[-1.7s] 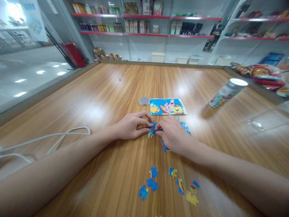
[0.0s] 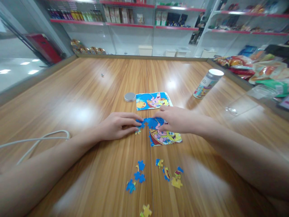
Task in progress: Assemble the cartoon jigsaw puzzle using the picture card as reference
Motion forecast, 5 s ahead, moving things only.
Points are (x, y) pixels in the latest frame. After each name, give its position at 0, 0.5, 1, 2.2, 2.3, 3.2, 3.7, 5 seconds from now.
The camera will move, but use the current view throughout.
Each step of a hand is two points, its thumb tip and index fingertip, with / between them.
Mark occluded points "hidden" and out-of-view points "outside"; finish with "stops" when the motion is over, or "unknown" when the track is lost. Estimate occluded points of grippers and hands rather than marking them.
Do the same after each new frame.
blue jigsaw piece with yellow-green marking: (131, 186) (131, 186) (131, 186) (130, 177) (131, 180) (142, 138) (147, 122) (146, 122)
right hand: (160, 128)/(157, 121) (167, 136)/(170, 135) (154, 173)/(154, 166) (131, 180)/(135, 172) (133, 182)/(136, 173) (142, 134)/(136, 137) (150, 120)/(146, 120) (150, 127)/(144, 121)

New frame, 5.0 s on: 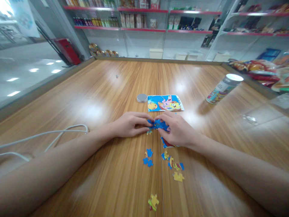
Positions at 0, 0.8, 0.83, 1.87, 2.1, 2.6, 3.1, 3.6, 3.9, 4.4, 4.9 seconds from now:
right hand: (160, 129)/(155, 122) (156, 131)/(155, 128) (156, 129)/(155, 127) (159, 126)/(154, 125) (157, 127)/(158, 127) (161, 125)/(159, 126) (160, 127)/(161, 130) (161, 126)/(158, 125) (160, 126)/(158, 125) (160, 127)/(156, 125) (158, 131)/(157, 129)

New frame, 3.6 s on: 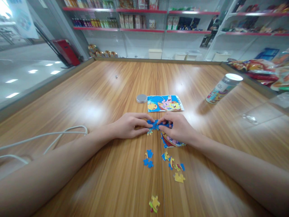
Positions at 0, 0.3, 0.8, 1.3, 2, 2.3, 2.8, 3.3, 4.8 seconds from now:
blue jigsaw piece with yellow-green marking: (155, 126) (155, 126) (155, 126) (154, 129) (154, 132) (154, 132) (155, 134) (158, 135) (154, 131)
right hand: (161, 126)/(158, 125) (160, 126)/(158, 126) (160, 128)/(157, 125) (158, 131)/(157, 129) (156, 135)/(159, 134) (162, 128)/(158, 130) (155, 137)/(161, 137) (159, 137)/(159, 135) (154, 134)/(155, 131)

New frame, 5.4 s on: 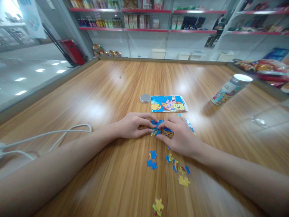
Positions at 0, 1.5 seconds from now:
right hand: (158, 135)/(159, 130) (164, 130)/(163, 128)

